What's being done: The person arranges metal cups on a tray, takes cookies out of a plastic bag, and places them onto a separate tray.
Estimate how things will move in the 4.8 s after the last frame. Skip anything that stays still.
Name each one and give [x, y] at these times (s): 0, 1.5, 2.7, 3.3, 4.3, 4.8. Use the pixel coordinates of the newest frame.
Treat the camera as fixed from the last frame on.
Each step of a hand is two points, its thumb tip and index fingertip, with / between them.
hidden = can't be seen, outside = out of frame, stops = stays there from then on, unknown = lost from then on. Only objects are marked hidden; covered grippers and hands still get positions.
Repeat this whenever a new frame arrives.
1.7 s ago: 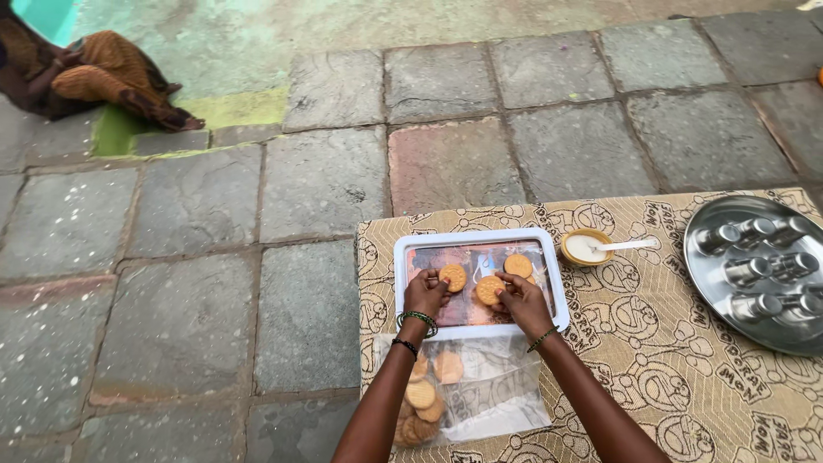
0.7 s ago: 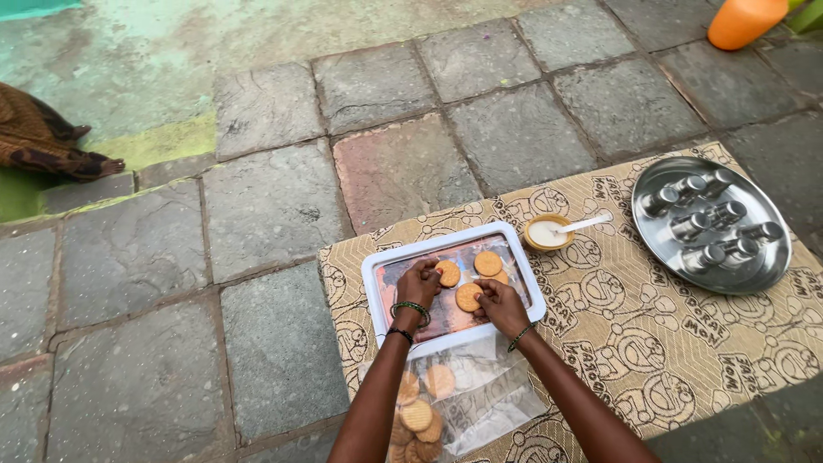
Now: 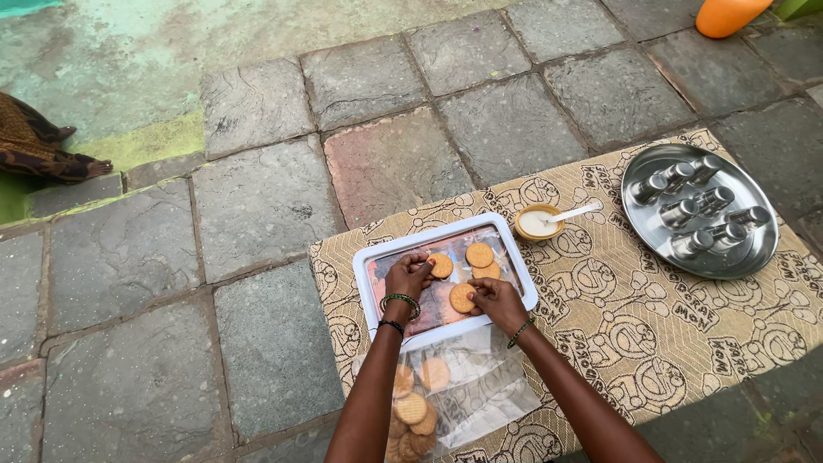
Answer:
round golden cookie: [440, 265] [446, 279] [449, 285] stops
left hand: [432, 261]/[427, 260] [440, 272]/[436, 270] [441, 280]/[438, 272] [442, 286]/[436, 272] [443, 291]/[437, 262] [443, 288]/[437, 261]
right hand: [470, 295]/[469, 284] [454, 316]/[465, 285] stops

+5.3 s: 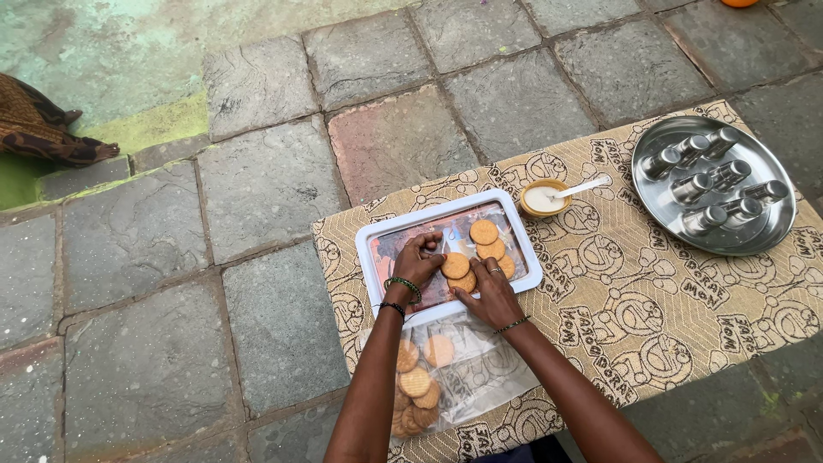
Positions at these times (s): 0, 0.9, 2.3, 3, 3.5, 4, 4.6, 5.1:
left hand: [445, 260]/[440, 239] [429, 292]/[430, 281] [372, 364]/[378, 341] [381, 357]/[384, 342] [384, 356]/[387, 342] [388, 354]/[389, 341] [409, 350]/[400, 338] [487, 302]/[476, 275]
right hand: [457, 292]/[474, 257] [522, 327]/[513, 324] [437, 384]/[397, 364] [447, 369]/[432, 327] [462, 371]/[442, 336] [453, 367]/[442, 359] [539, 323]/[529, 309] [526, 285]/[524, 268]

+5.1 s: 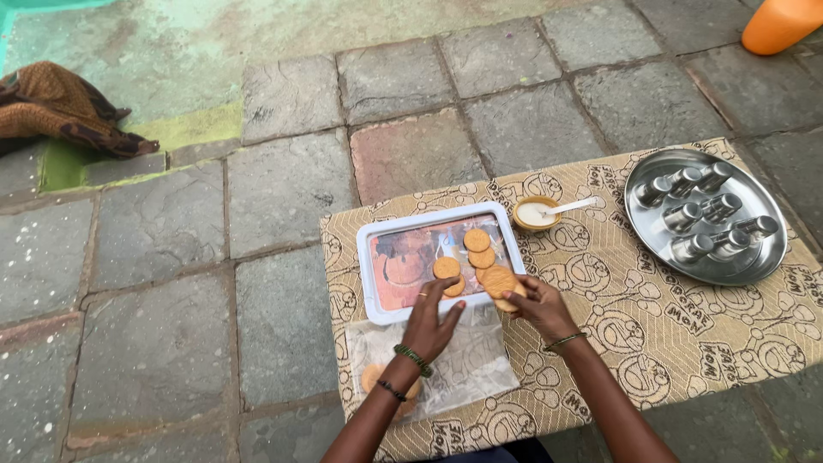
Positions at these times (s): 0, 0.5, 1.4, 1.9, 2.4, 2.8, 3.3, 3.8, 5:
round golden cookie: [499, 282] [464, 288] [439, 251] stops
round golden cookie: hidden [445, 283] [408, 263] [406, 264] [407, 266] [406, 266] [413, 266] [425, 270] [407, 294]
left hand: [463, 304]/[455, 278] [449, 289]/[448, 274] [410, 272]/[406, 265] [405, 277]/[404, 267] [406, 277]/[407, 266] [402, 278]/[405, 265] [410, 279]/[413, 260] [394, 276]/[392, 251] [389, 276]/[395, 270]
right hand: [506, 294]/[509, 279] [470, 296]/[471, 277] [446, 260]/[446, 254] [444, 258]/[446, 253] [449, 262]/[448, 255] [451, 263]/[449, 256] [422, 263]/[431, 256] [432, 267]/[435, 262] [417, 276]/[419, 269]

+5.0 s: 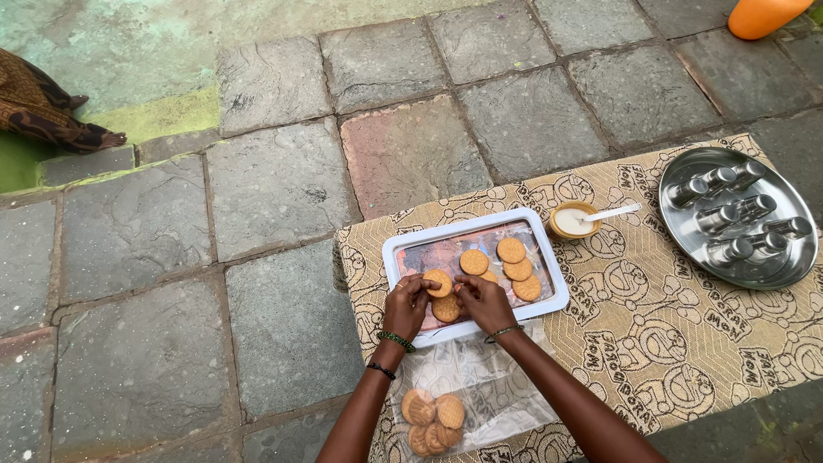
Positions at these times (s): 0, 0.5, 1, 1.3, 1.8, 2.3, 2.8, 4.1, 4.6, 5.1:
clear plastic cookie bag: [476, 388] [476, 388] [476, 388] [476, 388] [476, 388] [476, 388] [476, 388] [471, 384] [484, 383] [510, 377]
left hand: [428, 290]/[434, 285] [435, 289]/[437, 276] [436, 291]/[433, 270] [435, 290]/[430, 270] [436, 288]/[431, 272] [443, 296]/[436, 274] [440, 322]/[435, 301] [406, 408]/[381, 391] [409, 389]/[406, 387] [453, 375]/[450, 370]
right hand: [457, 289]/[456, 281] [456, 288]/[453, 279] [447, 309]/[457, 282] [438, 317]/[457, 276] [443, 321]/[458, 275] [467, 305]/[477, 286] [552, 311]/[554, 316] [490, 387]/[460, 368] [501, 403]/[466, 370] [522, 384]/[485, 362]

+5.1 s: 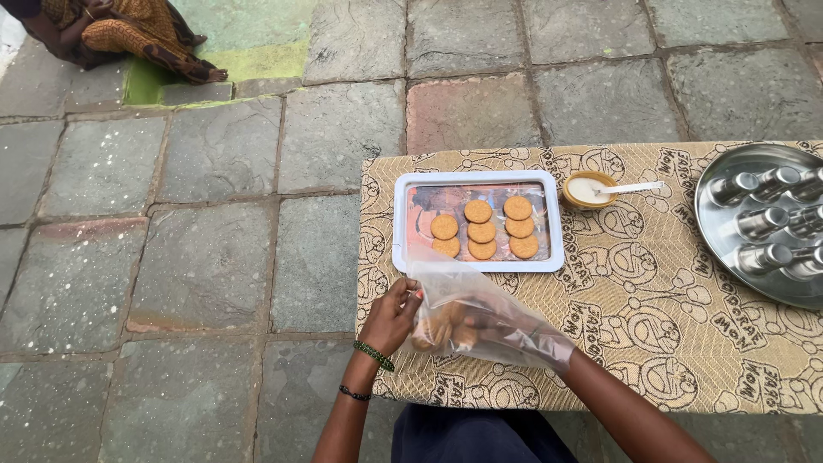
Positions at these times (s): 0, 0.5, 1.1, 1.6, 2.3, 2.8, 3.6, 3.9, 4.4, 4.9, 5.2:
clear plastic cookie bag: [476, 314] [478, 305] [444, 317] [433, 321] [429, 326] stops
left hand: [420, 294]/[421, 292] [434, 272]/[434, 269] [371, 303]/[371, 306] [360, 313]/[347, 298] [423, 330]/[417, 310] [426, 336]/[418, 308] [438, 351]/[421, 299] stops
right hand: [478, 315]/[458, 296] [491, 304]/[460, 301] [477, 319]/[462, 311] [471, 323]/[456, 300] [445, 306]/[438, 299] [438, 339]/[440, 327] [444, 328]/[433, 298] [440, 337]/[431, 307] [436, 350]/[436, 311] [442, 345]/[431, 312] [466, 320]/[458, 296]

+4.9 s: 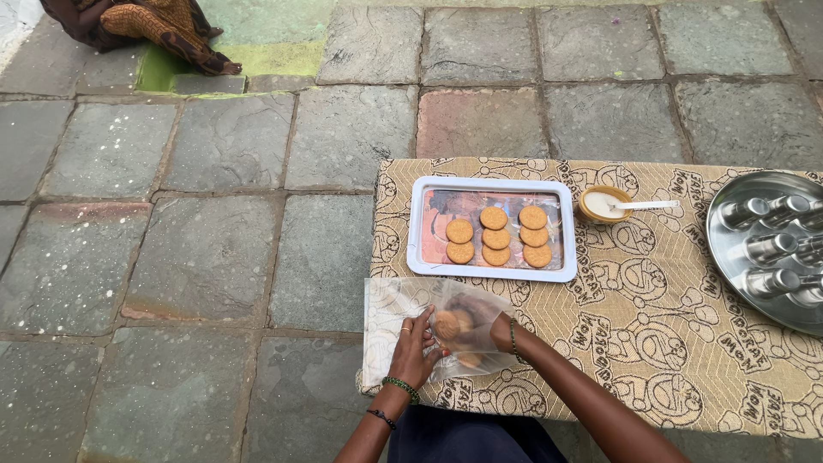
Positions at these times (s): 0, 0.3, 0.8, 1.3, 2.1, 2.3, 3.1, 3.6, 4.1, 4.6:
small stack of cookies: hidden [478, 319] [535, 281] [494, 284] [441, 280] [438, 288] [429, 291] [432, 291] [441, 288] [439, 245]
round golden cookie: hidden hidden hidden hidden hidden hidden hidden [483, 318] [546, 273] [486, 235]
left hand: [446, 354]/[432, 305] [444, 350]/[432, 304] [475, 301]/[473, 285] [486, 278]/[490, 271] [447, 287]/[441, 268] [445, 297]/[430, 273] [437, 299]/[419, 282] [438, 298]/[423, 281] [444, 292]/[439, 277] [441, 249]/[437, 225]
right hand: [452, 347]/[441, 314] [477, 324]/[469, 300] [541, 283]/[544, 266] [511, 294]/[507, 279] [505, 327]/[499, 324] [481, 330]/[475, 314] [455, 339]/[456, 317] [496, 313]/[488, 308] [562, 269]/[557, 268] [498, 237]/[498, 234]

